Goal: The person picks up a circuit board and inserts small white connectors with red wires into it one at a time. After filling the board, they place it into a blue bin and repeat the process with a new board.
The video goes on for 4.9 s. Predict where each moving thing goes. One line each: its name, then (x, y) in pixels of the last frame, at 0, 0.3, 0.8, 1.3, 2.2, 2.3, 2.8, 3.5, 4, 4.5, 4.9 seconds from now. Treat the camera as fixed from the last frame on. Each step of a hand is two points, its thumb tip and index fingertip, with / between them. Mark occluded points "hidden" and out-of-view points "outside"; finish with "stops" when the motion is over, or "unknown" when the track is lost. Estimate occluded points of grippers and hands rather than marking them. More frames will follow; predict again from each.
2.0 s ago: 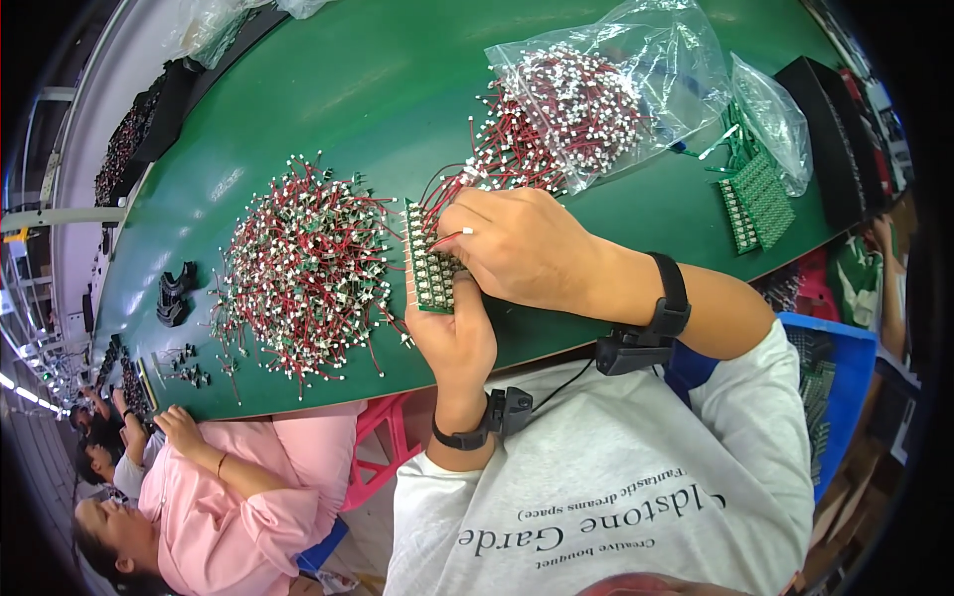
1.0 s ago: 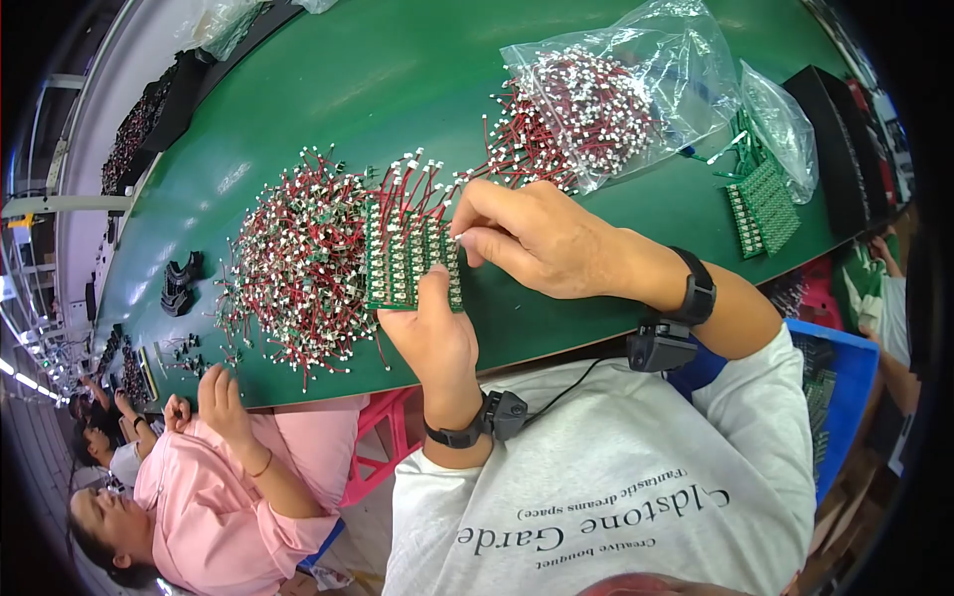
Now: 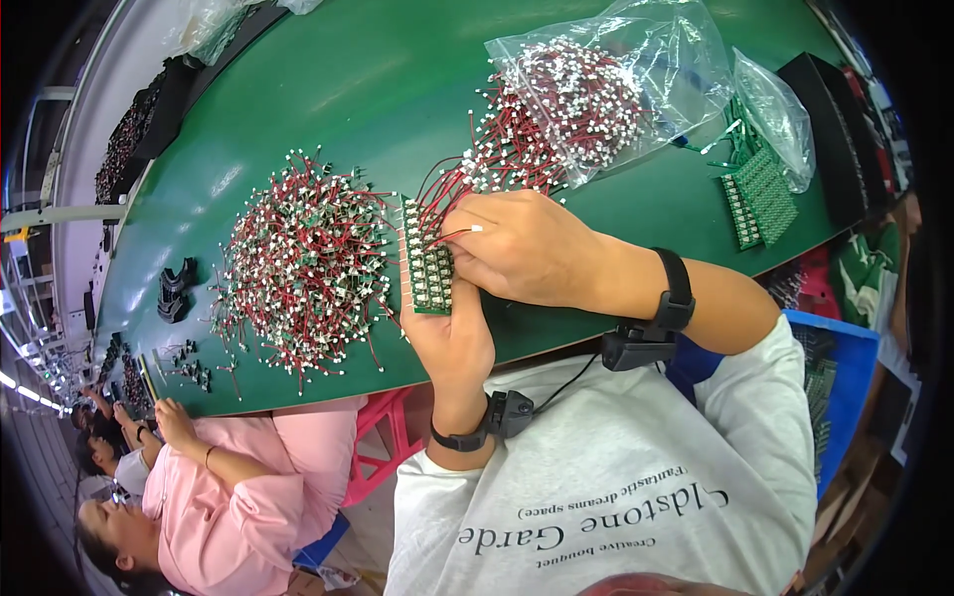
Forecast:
green circuit board with white sockets: (426, 258) (426, 273) (382, 280) (388, 266) (409, 262) (411, 261) (411, 265) (409, 266) (350, 291) (360, 293) (377, 263)
red wire with white connectors: (455, 234) (458, 254) hidden hidden hidden hidden hidden hidden hidden hidden hidden
left hand: (462, 267)/(434, 230) (455, 285)/(427, 245) (406, 283)/(375, 258) (414, 274)/(378, 237) (442, 271)/(412, 238) (444, 271)/(417, 240) (441, 272)/(418, 243) (440, 276)/(423, 252) (387, 295)/(344, 264) (389, 297)/(348, 263) (404, 266)/(367, 229)
right hand: (458, 255)/(457, 240) (457, 258)/(458, 242) (492, 122)/(487, 113) (459, 197)/(447, 187) (453, 253)/(453, 238) (453, 254)/(454, 242) (454, 254)/(457, 243) (451, 261)/(460, 247) (453, 197)/(449, 177) (476, 142)/(475, 133) (466, 191)/(441, 180)

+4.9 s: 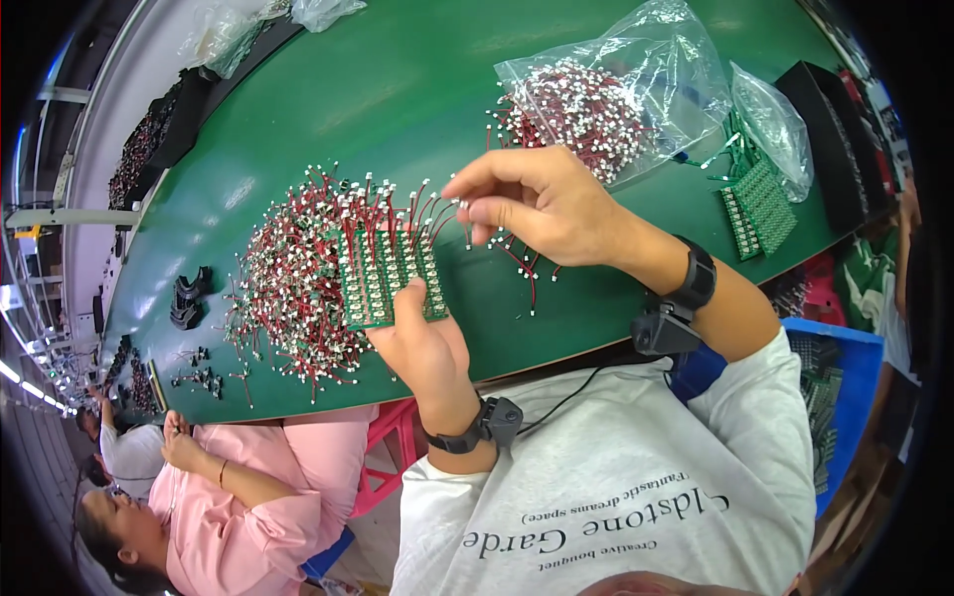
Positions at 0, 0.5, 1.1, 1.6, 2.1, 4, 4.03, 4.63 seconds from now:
green circuit board with white sockets: (392, 276) (411, 272) (416, 276) (415, 284) (366, 302) (398, 286) (400, 286) (362, 309)
left hand: (417, 279)/(382, 243) (441, 280)/(406, 242) (449, 278)/(414, 245) (447, 287)/(416, 259) (395, 304)/(355, 272) (436, 294)/(394, 259) (433, 293)/(391, 258) (391, 308)/(347, 274)
right hand: (476, 208)/(453, 198) (464, 253)/(471, 237) (475, 260)/(474, 248) (476, 269)/(471, 253) (463, 170)/(461, 164) (452, 269)/(452, 256) (453, 267)/(452, 253) (504, 288)/(497, 288)

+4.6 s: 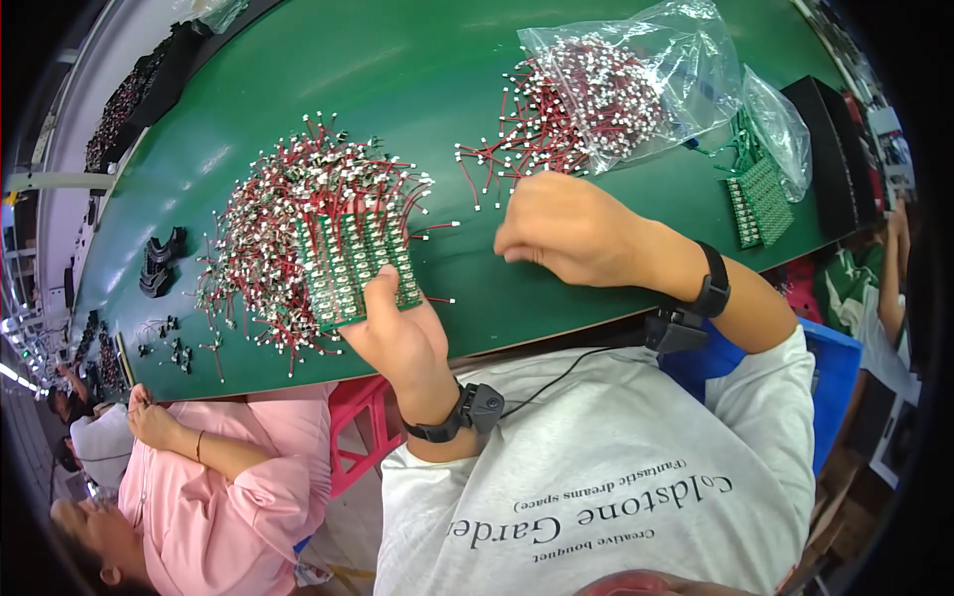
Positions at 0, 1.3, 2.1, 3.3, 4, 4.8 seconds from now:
green circuit board with white sockets: (358, 267) (415, 246) (381, 259) (416, 233) (427, 234) (377, 254)
left hand: (390, 267)/(343, 228) (461, 271)/(426, 222) (422, 286)/(375, 227) (466, 264)/(436, 213) (465, 258)/(450, 225) (412, 281)/(368, 224)
right hand: (515, 252)/(510, 251) (466, 240)/(469, 231) (463, 197)/(462, 180) (459, 230)/(459, 215) (464, 230)/(468, 220) (475, 143)/(479, 133)

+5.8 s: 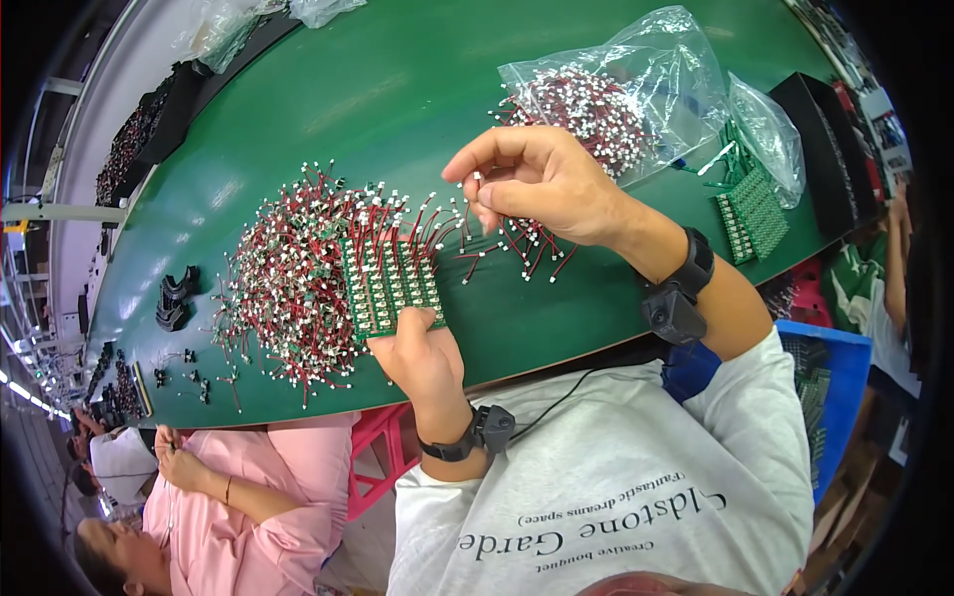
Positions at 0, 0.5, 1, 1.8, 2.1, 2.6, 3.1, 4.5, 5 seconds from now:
green circuit board with white sockets: (394, 286) (412, 275) (424, 274) (432, 271) (432, 274) (396, 284) (358, 306) (413, 273) (415, 275)
red wire with white connectors: (471, 201) (441, 284) (439, 256) (450, 278) (454, 273) hidden hidden hidden hidden
left hand: (427, 311)/(387, 260) (453, 288)/(431, 257) (469, 276)/(450, 250) (466, 279)/(454, 252) (469, 289)/(432, 244) (431, 312)/(392, 263) (395, 323)/(353, 283) (459, 291)/(430, 251) (457, 299)/(425, 254)
right hand: (483, 194)/(448, 178) (462, 283)/(451, 274) (453, 271)/(453, 255) (465, 282)/(466, 266) (462, 279)/(462, 265) (455, 216)/(450, 201) (472, 232)/(458, 228) (461, 275)/(467, 263) (462, 286)/(468, 274)

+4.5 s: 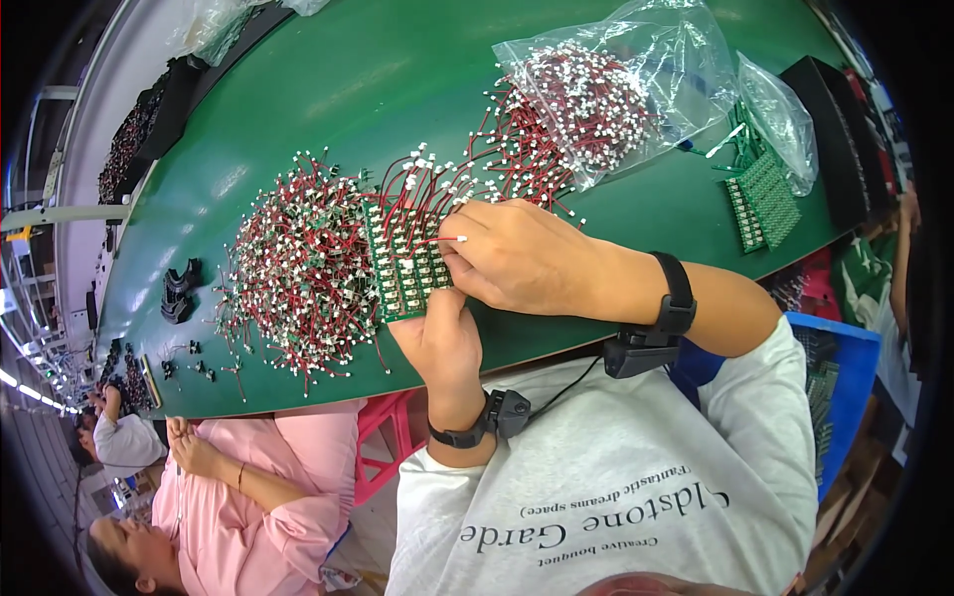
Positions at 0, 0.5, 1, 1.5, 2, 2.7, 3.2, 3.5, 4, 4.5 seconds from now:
green circuit board with white sockets: (407, 261) (409, 263) (388, 264) (365, 283) (411, 267) (417, 261) (420, 265) (346, 292) (375, 282) (422, 259)
red wire with white connectors: hidden hidden hidden (433, 240) (445, 246) (449, 264) (454, 268) hidden hidden hidden
left hand: (455, 279)/(423, 238) (453, 286)/(420, 241) (431, 286)/(385, 234) (404, 298)/(360, 251) (462, 280)/(438, 243) (465, 287)/(430, 236) (460, 293)/(438, 248) (386, 315)/(337, 266) (413, 303)/(367, 249) (463, 261)/(382, 222)
right hand: (456, 263)/(461, 249) (457, 274)/(463, 261) (447, 245)/(450, 222) (461, 246)/(448, 241) (457, 268)/(455, 257) (455, 267)/(450, 253) (449, 264)/(450, 249) (484, 212)/(470, 200) (447, 276)/(442, 265) (446, 268)/(446, 255)

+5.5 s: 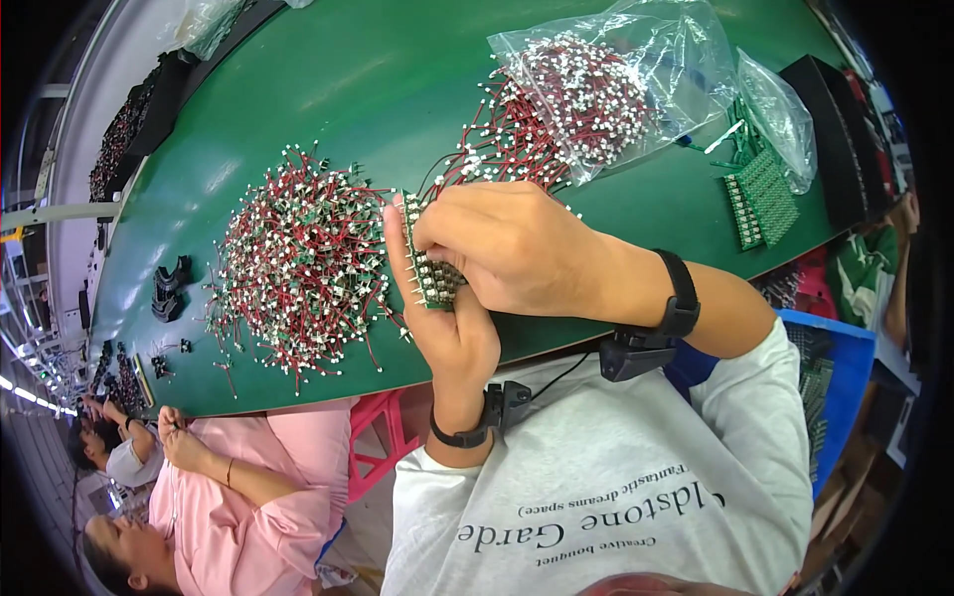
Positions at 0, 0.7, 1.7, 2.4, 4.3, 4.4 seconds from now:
green circuit board with white sockets: (429, 256) (355, 280) (417, 253) (400, 274) (402, 265) (403, 264)
left hand: (460, 279)/(388, 216) (391, 306)/(333, 254) (449, 262)/(433, 228) (443, 296)/(378, 245) (444, 286)/(409, 242) (444, 287)/(408, 243)
right hand: (436, 253)/(417, 230) (491, 230)/(487, 227) (452, 264)/(452, 252) (426, 278)/(433, 264) (437, 273)/(441, 257) (435, 274)/(440, 258)

